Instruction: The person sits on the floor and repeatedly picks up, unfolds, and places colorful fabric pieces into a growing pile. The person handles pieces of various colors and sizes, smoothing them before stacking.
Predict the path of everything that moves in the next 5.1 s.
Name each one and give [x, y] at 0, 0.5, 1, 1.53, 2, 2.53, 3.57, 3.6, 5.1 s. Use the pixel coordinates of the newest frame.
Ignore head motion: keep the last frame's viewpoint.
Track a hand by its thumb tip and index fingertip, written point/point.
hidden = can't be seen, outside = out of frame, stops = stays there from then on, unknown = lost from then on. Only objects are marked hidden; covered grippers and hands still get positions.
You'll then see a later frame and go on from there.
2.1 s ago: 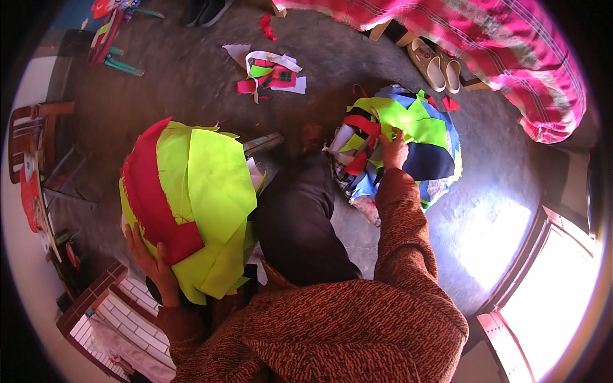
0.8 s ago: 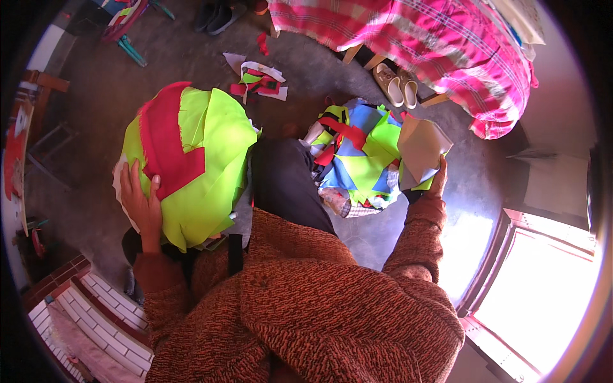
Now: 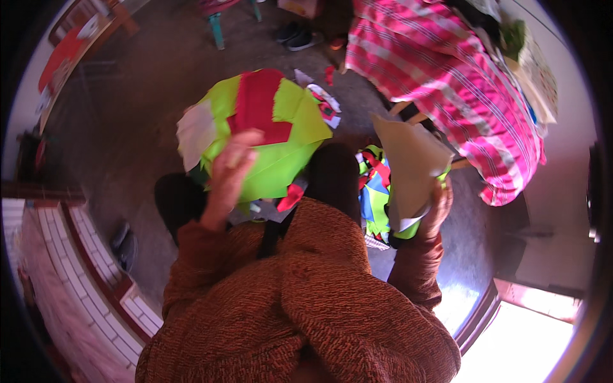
off-white fabric piece: [412, 168] [320, 153] [326, 149] [311, 168] [309, 173] [276, 120] [285, 119] stops
triangular neon green fabric piece: hidden [302, 185] [308, 198] [311, 219] [335, 226] [335, 231] [334, 229] [334, 229] [315, 189]
pale gray-blue fabric piece: hidden hidden hidden hidden [308, 229] [317, 198] [316, 197] [316, 197] [311, 230]
left hand: [253, 153]/[258, 135] [287, 176]/[300, 177] [294, 198]/[304, 179] [288, 184]/[300, 180] [282, 178]/[287, 166] [245, 118]/[251, 99] [265, 154]/[265, 137] [266, 158]/[268, 141] [311, 178]/[319, 188]
right hand: [438, 183]/[428, 166] [300, 225]/[303, 212] [318, 201]/[329, 160] [326, 199]/[328, 193] [366, 210]/[344, 203] [336, 225]/[339, 209] [351, 210]/[340, 206] [351, 211]/[340, 206] [344, 201]/[353, 184]

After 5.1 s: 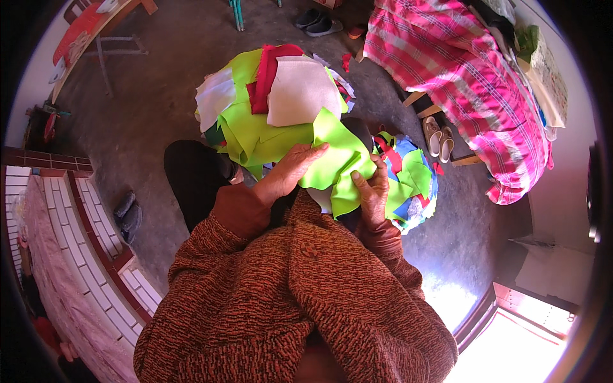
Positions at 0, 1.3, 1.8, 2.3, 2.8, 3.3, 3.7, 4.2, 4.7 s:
triangular neon green fabric piece: [330, 153] [265, 71] [267, 75] [254, 72] stops
rounded neon green fabric piece: [347, 196] [354, 190] [355, 189] [352, 186] [354, 186] [351, 184] [357, 166] [347, 162] [308, 139]
pale gray-blue fabric piece: [321, 199] [328, 177] [331, 177] [325, 176] [333, 189] [327, 199] [336, 158] [322, 194] [332, 181]
long navy fabric piece: hidden hidden hidden hidden [354, 221] [352, 216] [352, 208] [359, 190] [353, 199]
left hand: [326, 144]/[333, 157] [253, 57]/[248, 63] [262, 70]/[259, 48] [272, 87]/[262, 66] [354, 174]/[355, 154] [347, 174]/[343, 161] [348, 190]/[344, 171] [331, 155]/[334, 155] [287, 118]/[294, 114]
right hand: [356, 172]/[366, 157] [366, 172]/[371, 167] [367, 173]/[372, 168] [362, 170]/[367, 163] [370, 168]/[369, 164] [369, 166]/[368, 161] [364, 169]/[368, 161] [343, 188]/[381, 154] [348, 183]/[370, 157]

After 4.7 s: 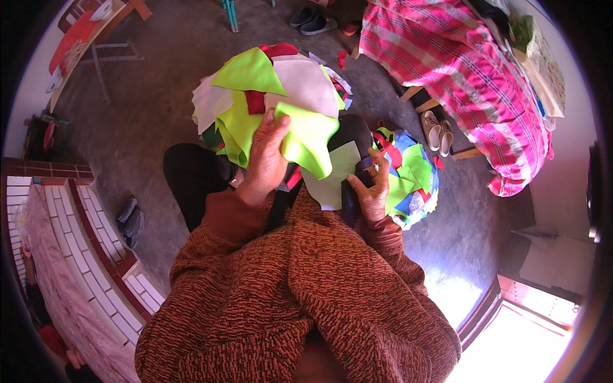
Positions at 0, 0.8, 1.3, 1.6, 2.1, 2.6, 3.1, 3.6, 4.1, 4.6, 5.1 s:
rounded neon green fabric piece: [306, 137] [225, 123] [210, 64] [239, 121] [240, 121] [233, 122] [241, 119] [249, 122] stops
pale gray-blue fabric piece: [332, 179] [324, 173] [325, 173] [323, 173] [324, 174] [323, 173] [325, 173] [327, 173] [339, 175] [335, 177] [310, 43]
left hand: [284, 117]/[291, 113] [217, 133]/[221, 123] [186, 71]/[202, 55] [224, 130]/[230, 123] [231, 133]/[225, 119] [227, 125]/[212, 111] [281, 128]/[270, 100] [278, 127]/[267, 100] [336, 171]/[333, 149] [331, 160]/[324, 157] [306, 39]/[301, 40]
right hand: [348, 180]/[369, 153] [338, 181]/[348, 159] [339, 181]/[350, 159] [338, 180]/[348, 159] [339, 180]/[349, 159] [339, 180]/[348, 160] [341, 178]/[355, 156] [346, 175]/[354, 166] [377, 171]/[377, 168] [377, 172]/[379, 172] [360, 175]/[367, 173]

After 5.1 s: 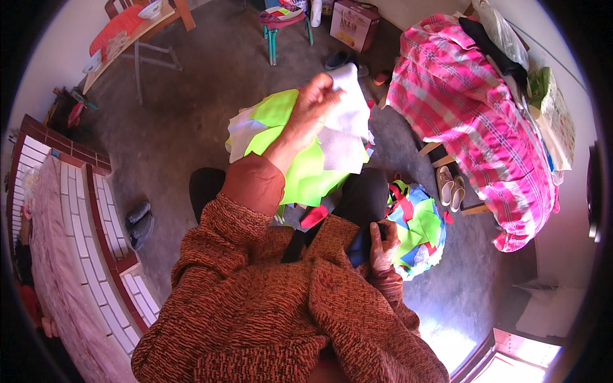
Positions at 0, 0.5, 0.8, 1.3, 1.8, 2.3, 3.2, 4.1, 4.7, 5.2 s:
pale gray-blue fabric piece: [348, 101] [315, 113] [321, 113] [314, 111] stops
long navy fabric piece: [363, 244] [361, 243] [361, 244] [363, 241] [392, 239] [367, 220] [348, 204] [348, 205] [346, 202] [345, 183]
left hand: [344, 95]/[339, 94] [296, 112]/[286, 103] [309, 120]/[305, 100] [322, 145]/[322, 128] [348, 222]/[352, 207] [366, 246]/[368, 204] [329, 184]/[326, 175] [321, 178]/[320, 176] [319, 172]/[309, 187] [297, 151]/[292, 164]
right hand: [373, 224]/[379, 223] [371, 222]/[378, 221] [371, 222]/[377, 220] [371, 220]/[378, 218] [398, 219]/[393, 218] [391, 202]/[384, 199] [378, 217]/[387, 207] [385, 221]/[383, 215] [384, 222]/[379, 216] [402, 198]/[406, 190]

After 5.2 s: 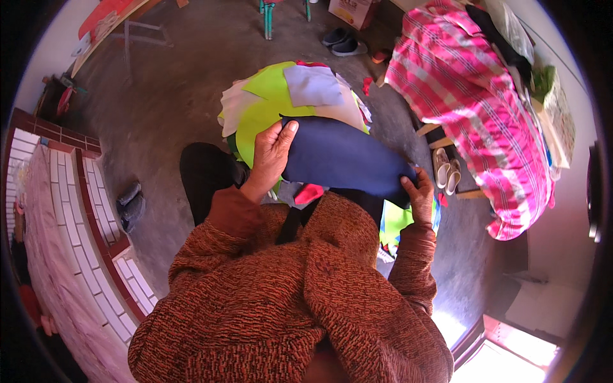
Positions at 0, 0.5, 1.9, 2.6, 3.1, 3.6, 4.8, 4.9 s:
long navy fabric piece: [345, 159] [303, 78] [279, 101] [280, 101] [280, 101] [286, 97] [294, 87] [294, 87]
left hand: [296, 124]/[290, 138] [234, 66]/[233, 61] [295, 112]/[295, 88] [293, 109]/[295, 87] unknown
right hand: [402, 178]/[406, 170] [374, 76]/[377, 71] [305, 103]/[311, 79] [306, 102]/[313, 79] [306, 101]/[312, 78] [305, 100]/[312, 78] [393, 186]/[397, 180] [391, 196]/[395, 193]

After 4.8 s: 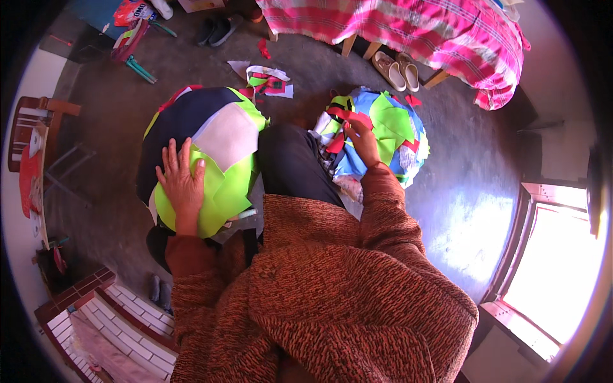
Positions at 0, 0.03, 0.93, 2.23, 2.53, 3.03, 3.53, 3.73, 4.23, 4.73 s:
angular neon green fabric piece: [391, 126] [391, 126] [391, 126] [395, 126] [397, 118] [394, 98] [290, 149] [278, 173] [266, 182] [247, 189]
red fabric strip: [352, 117] [352, 117] [352, 117] [350, 120] [361, 115] [386, 111] [321, 185] [305, 196] [305, 206] [286, 214]
right hand: [345, 132]/[347, 122] [352, 141]/[355, 134] [359, 152]/[368, 145] [379, 132]/[384, 125] [390, 126]/[391, 122] [420, 109]/[410, 100] [334, 99]/[285, 115] [303, 130]/[275, 143] [304, 164]/[277, 147] [305, 177]/[267, 149]

